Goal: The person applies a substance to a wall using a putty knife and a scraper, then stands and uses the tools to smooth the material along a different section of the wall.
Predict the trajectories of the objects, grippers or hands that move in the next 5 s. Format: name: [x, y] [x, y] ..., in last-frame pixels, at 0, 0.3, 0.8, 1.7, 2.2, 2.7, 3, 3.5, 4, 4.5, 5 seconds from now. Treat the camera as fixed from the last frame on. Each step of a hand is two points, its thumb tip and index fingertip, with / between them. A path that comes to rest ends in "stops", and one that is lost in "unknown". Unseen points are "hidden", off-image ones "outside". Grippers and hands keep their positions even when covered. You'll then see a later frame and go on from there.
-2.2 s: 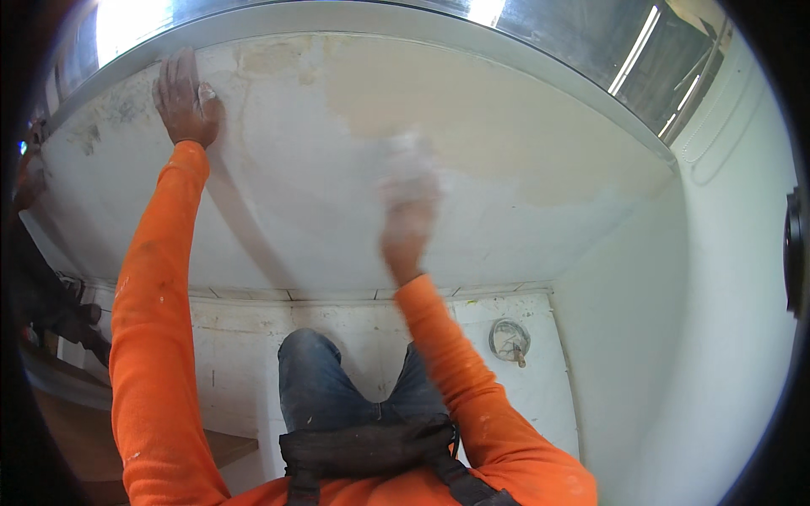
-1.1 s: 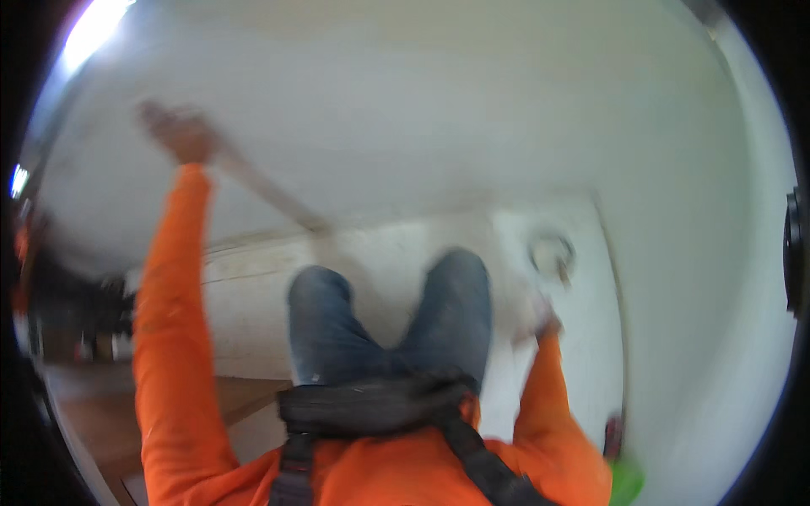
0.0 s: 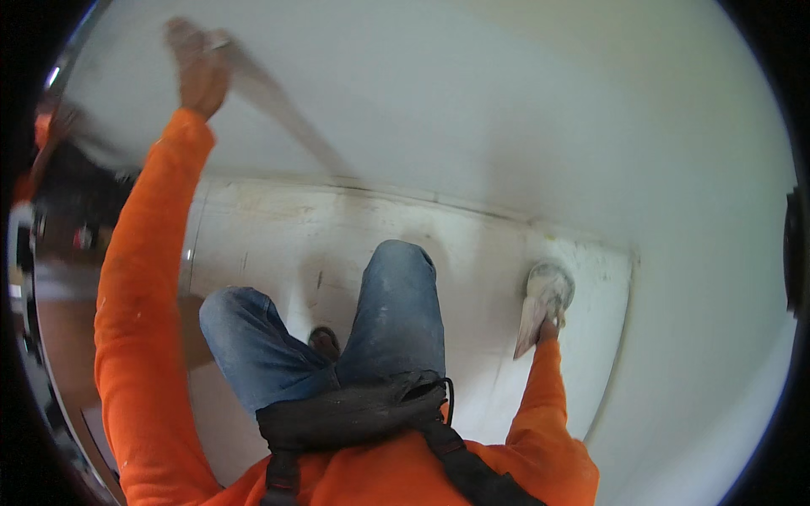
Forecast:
wide pink plastic scraper: [532, 324] [498, 314] [403, 244] [357, 250] [304, 244] [315, 237] [323, 246] [364, 246] [356, 235] [403, 242] [397, 223]
narrow wooden-handled putty knife: [557, 305] [487, 281] [304, 215] [214, 228] [194, 232] [196, 246] [204, 253] [224, 271] [208, 290] [240, 257] [257, 195]
round metal bowl of putty: [549, 285] [473, 267] [316, 213] [194, 260] [203, 266] [199, 265] [204, 253] [208, 257] [215, 252] [297, 258] [310, 264]
left hand: [229, 40]/[213, 15] [181, 118]/[187, 109] [200, 254]/[209, 253] [213, 210]/[236, 214] [216, 199]/[238, 204] [215, 201]/[224, 222] [209, 198]/[214, 220] [201, 202]/[208, 224] [205, 206]/[215, 225] [284, 256]/[286, 257] [318, 214]/[317, 215]
right hand: [559, 308]/[553, 311] [497, 293]/[499, 297] [390, 218]/[394, 217] [303, 218]/[310, 215] [254, 193]/[257, 184] [270, 207]/[262, 194] [278, 213]/[271, 202] [304, 211]/[300, 207] [298, 217]/[300, 237] [370, 186]/[349, 212] [385, 162]/[354, 173]

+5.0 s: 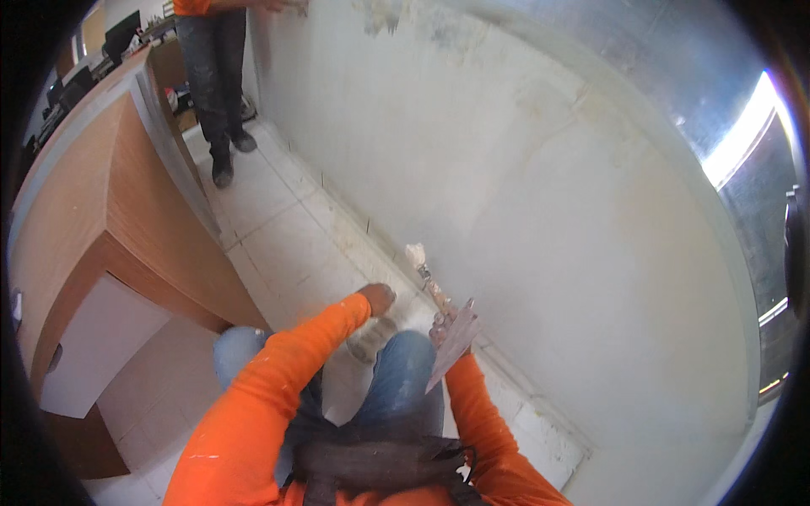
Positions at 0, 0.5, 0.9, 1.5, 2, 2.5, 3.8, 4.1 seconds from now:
wide pink plastic scraper: [453, 345] [422, 298] [420, 312] [434, 306] [444, 287] [426, 265] [435, 246] [431, 244]
narrow wooden-handled putty knife: [428, 278] [377, 229] [377, 228] [371, 195] [385, 201] [383, 216] [378, 197] [367, 191]
left hand: [387, 300]/[381, 299] [392, 248]/[393, 252] [396, 247]/[395, 253] [388, 218]/[385, 226] [403, 225]/[403, 234] [376, 212]/[381, 217] [384, 243]/[385, 241] [371, 227]/[372, 225]
right hand: [471, 300]/[444, 294] [431, 254]/[395, 253] [417, 258]/[384, 263] [415, 275]/[414, 258] [403, 251]/[432, 227] [369, 232]/[400, 206] [404, 223]/[432, 205] [398, 217]/[425, 200]

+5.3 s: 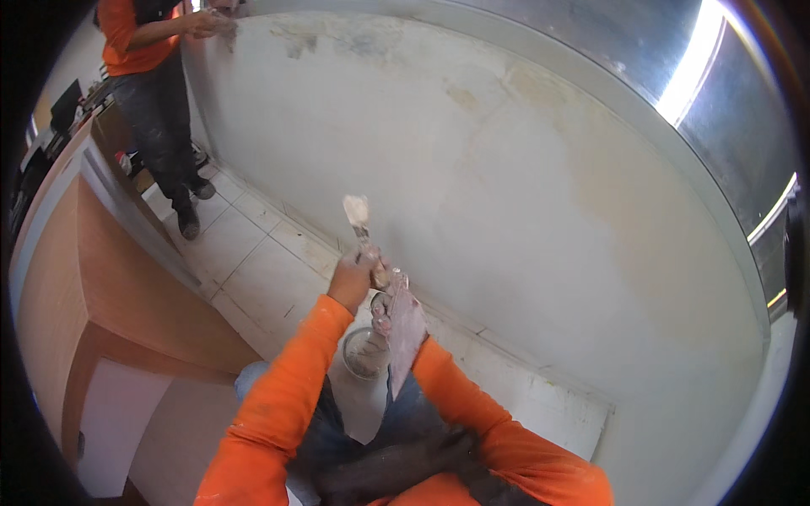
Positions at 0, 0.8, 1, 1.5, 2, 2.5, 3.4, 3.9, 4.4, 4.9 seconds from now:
wide pink plastic scraper: [405, 331] [441, 324] [445, 323] [444, 321] [450, 321] [456, 321] [581, 344] [491, 325] [446, 303] [489, 319]
narrow wooden-handled putty knife: [364, 238] [382, 245] [397, 262] [408, 276] [423, 302] [428, 295] [337, 226] [328, 211] [351, 241] [354, 244]
left hand: [369, 254]/[375, 254] [389, 265]/[389, 255] [399, 279]/[398, 269] [410, 290]/[410, 278] [427, 317]/[427, 296] [414, 301]/[419, 291] [328, 246]/[333, 241] [329, 234]/[333, 227] [348, 254]/[352, 249] [344, 259]/[347, 253]
right hand: [398, 283]/[371, 295] [461, 331]/[451, 323] [464, 337]/[455, 327] [467, 342]/[459, 332] [469, 333]/[463, 322] [472, 329]/[466, 318] [558, 331]/[583, 343] [490, 346]/[500, 333] [472, 294]/[467, 289] [502, 314]/[506, 310]

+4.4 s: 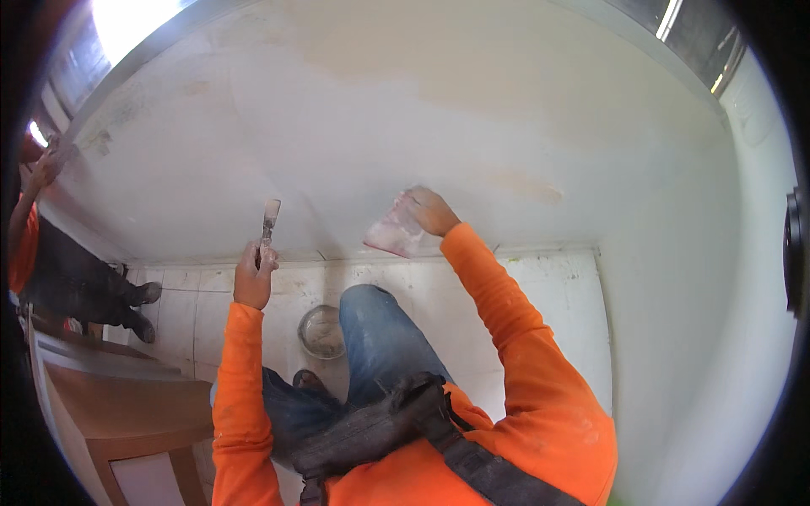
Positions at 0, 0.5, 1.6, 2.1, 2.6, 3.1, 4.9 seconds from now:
wide pink plastic scraper: [395, 229] [445, 218] [625, 203] [557, 194] [534, 221] [433, 185] [422, 225]
narrow wooden-handled putty knife: [267, 233] [271, 233] [213, 237] [171, 256] [189, 243] [190, 243] [187, 251]
left hand: [271, 246]/[273, 239] [271, 253]/[272, 245] [205, 258]/[207, 249] [177, 276]/[178, 268] [197, 259]/[202, 251] [193, 262]/[199, 257] [191, 269]/[194, 264]
right hand: [413, 204]/[406, 203] [455, 205]/[456, 198] [610, 217]/[615, 211] [546, 205]/[559, 189] [556, 222]/[563, 213] [426, 199]/[455, 175] [411, 228]/[431, 215]

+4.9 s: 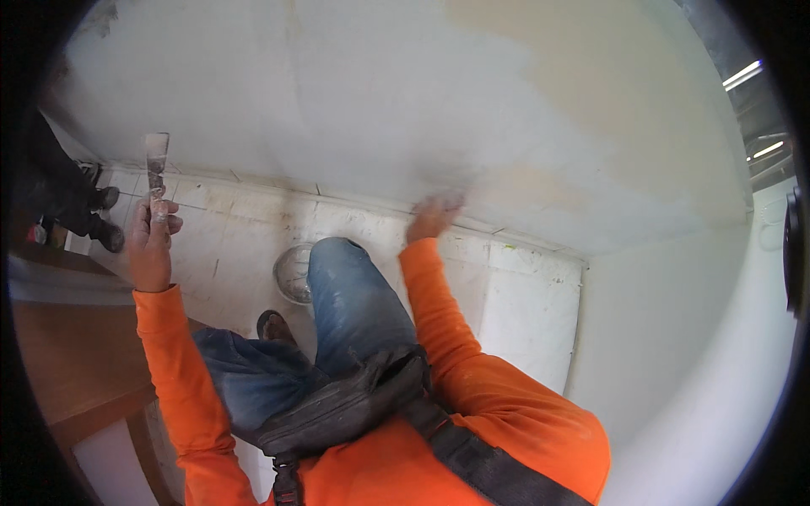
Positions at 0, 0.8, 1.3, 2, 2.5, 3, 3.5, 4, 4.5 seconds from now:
wide pink plastic scraper: [445, 199] [548, 193] [429, 168] [352, 133] [603, 214] [410, 154] [564, 211] [558, 221] [537, 228]
right hand: [434, 199]/[457, 190] [539, 195]/[556, 185] [434, 201]/[425, 191] [359, 161]/[370, 131] [595, 218]/[611, 219] [404, 175]/[420, 145] [561, 222]/[572, 217] [528, 220]/[556, 210] [521, 241]/[544, 218]

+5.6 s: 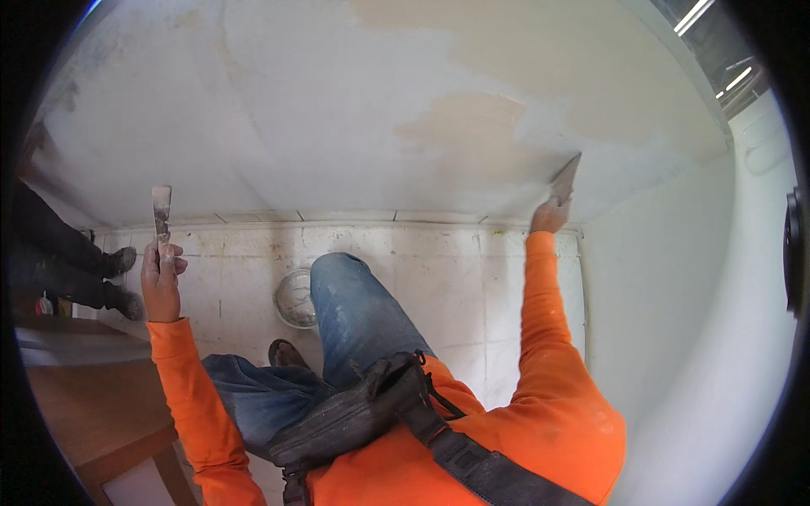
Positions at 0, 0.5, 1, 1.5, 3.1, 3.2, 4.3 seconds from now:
wide pink plastic scraper: [564, 178] [490, 185] [407, 140] [475, 200] [518, 188] [485, 185] [324, 220]
narrow wooden-handled putty knife: [162, 228] [163, 227] [170, 217] [171, 218] [179, 216] [172, 223] [193, 199]
left hand: [166, 247]/[171, 241] [168, 244]/[171, 234] [174, 237]/[179, 232] [174, 239]/[180, 232] [179, 244]/[184, 242] [178, 245]/[184, 244] [200, 213]/[208, 213]
right hand: [550, 195]/[560, 186] [482, 198]/[496, 179] [395, 169]/[407, 134] [480, 214]/[476, 197] [506, 206]/[520, 193] [467, 208]/[475, 192] [350, 229]/[333, 215]

